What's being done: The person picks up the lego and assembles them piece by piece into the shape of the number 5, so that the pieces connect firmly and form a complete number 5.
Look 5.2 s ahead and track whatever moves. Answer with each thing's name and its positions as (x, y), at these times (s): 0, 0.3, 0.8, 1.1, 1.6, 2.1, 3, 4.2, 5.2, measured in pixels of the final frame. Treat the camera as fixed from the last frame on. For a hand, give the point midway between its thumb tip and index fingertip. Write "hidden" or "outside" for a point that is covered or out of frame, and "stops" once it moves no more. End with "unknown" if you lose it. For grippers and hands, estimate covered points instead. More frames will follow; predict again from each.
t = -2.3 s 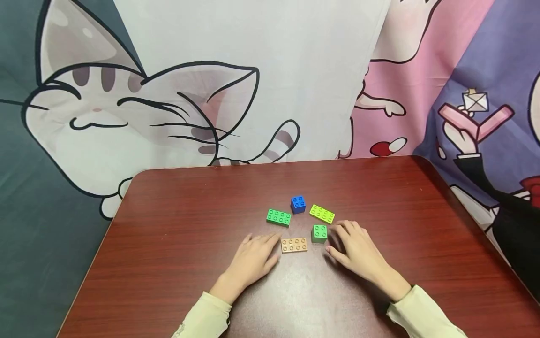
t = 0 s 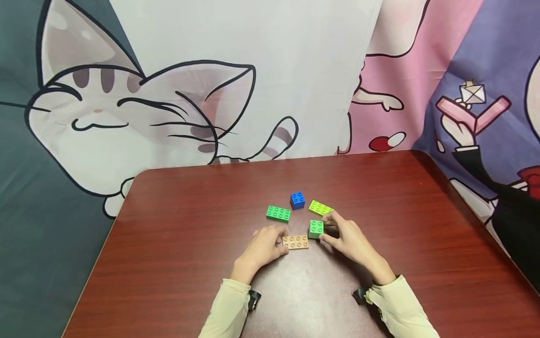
small square green brick: (316, 229) (309, 231) (304, 233) (303, 234) stops
left hand: (287, 245) (291, 234) (300, 234) (299, 235) stops
right hand: (321, 230) (315, 232) (309, 234) (309, 235) stops

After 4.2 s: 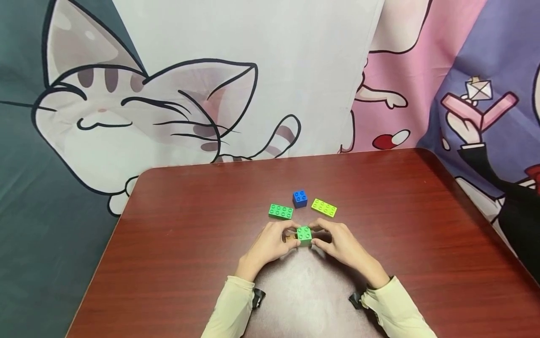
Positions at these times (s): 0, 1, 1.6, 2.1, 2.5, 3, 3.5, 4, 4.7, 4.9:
left hand: (301, 237) (301, 237) (302, 236) (303, 237) (303, 237) (302, 237) (298, 234) (273, 213) stops

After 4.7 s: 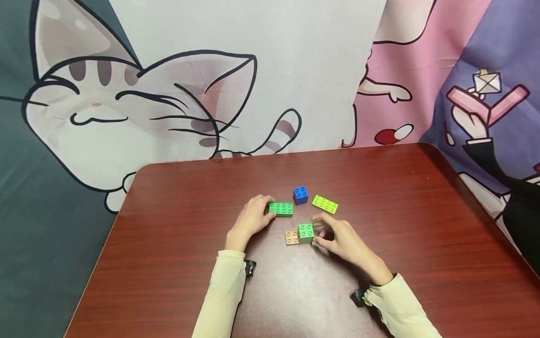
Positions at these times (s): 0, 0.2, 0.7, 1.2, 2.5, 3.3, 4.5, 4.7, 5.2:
long green brick: (281, 209) (282, 210) (293, 215) (297, 225) (298, 229) stops
left hand: (275, 209) (275, 210) (285, 217) (290, 229) (291, 235) stops
right hand: (313, 232) (315, 228) (315, 220) (310, 225) (311, 229) stops

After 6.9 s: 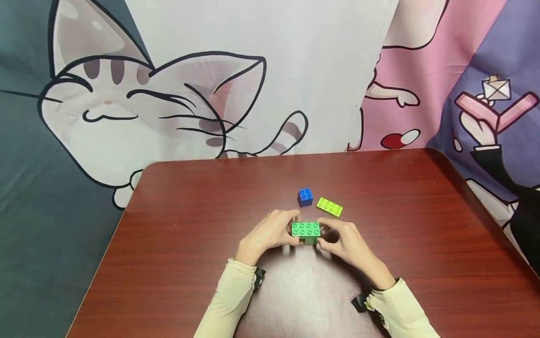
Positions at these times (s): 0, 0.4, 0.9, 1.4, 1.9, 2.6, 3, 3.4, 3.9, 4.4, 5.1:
blue square brick: (305, 197) (305, 197) (305, 197) (305, 197) (305, 197) (289, 201) (284, 200) (290, 205) (296, 213) (299, 214) (298, 219)
left hand: (298, 236) (298, 236) (278, 226) (296, 203) (304, 200) (287, 204) (282, 204) (286, 209) (294, 218) (294, 213) (288, 215)
right hand: (317, 234) (318, 234) (318, 233) (318, 233) (318, 233) (317, 234) (322, 230) (324, 223) (304, 216) (303, 216) (302, 221)

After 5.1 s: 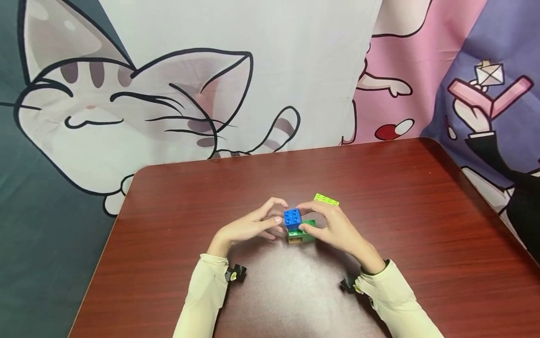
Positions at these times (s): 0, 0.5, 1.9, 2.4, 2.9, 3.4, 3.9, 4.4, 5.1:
left hand: (283, 214) (284, 219) (282, 224) stops

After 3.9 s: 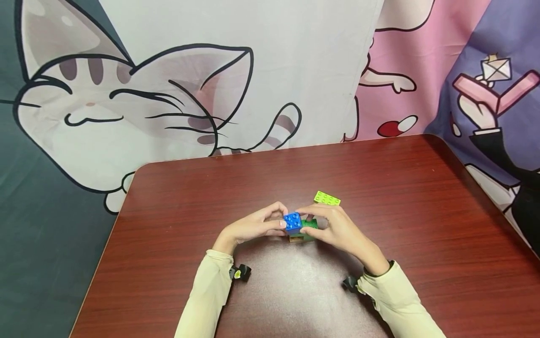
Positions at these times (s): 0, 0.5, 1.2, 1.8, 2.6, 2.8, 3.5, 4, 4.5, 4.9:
left hand: (286, 223) (286, 223) (286, 223) (287, 223) (289, 224) (288, 223) (290, 223) (293, 222) (293, 216) (295, 217)
right hand: (299, 223) (299, 223) (300, 224) (300, 224) (315, 216) (315, 220) (315, 223) (315, 223) (320, 209) (335, 203)

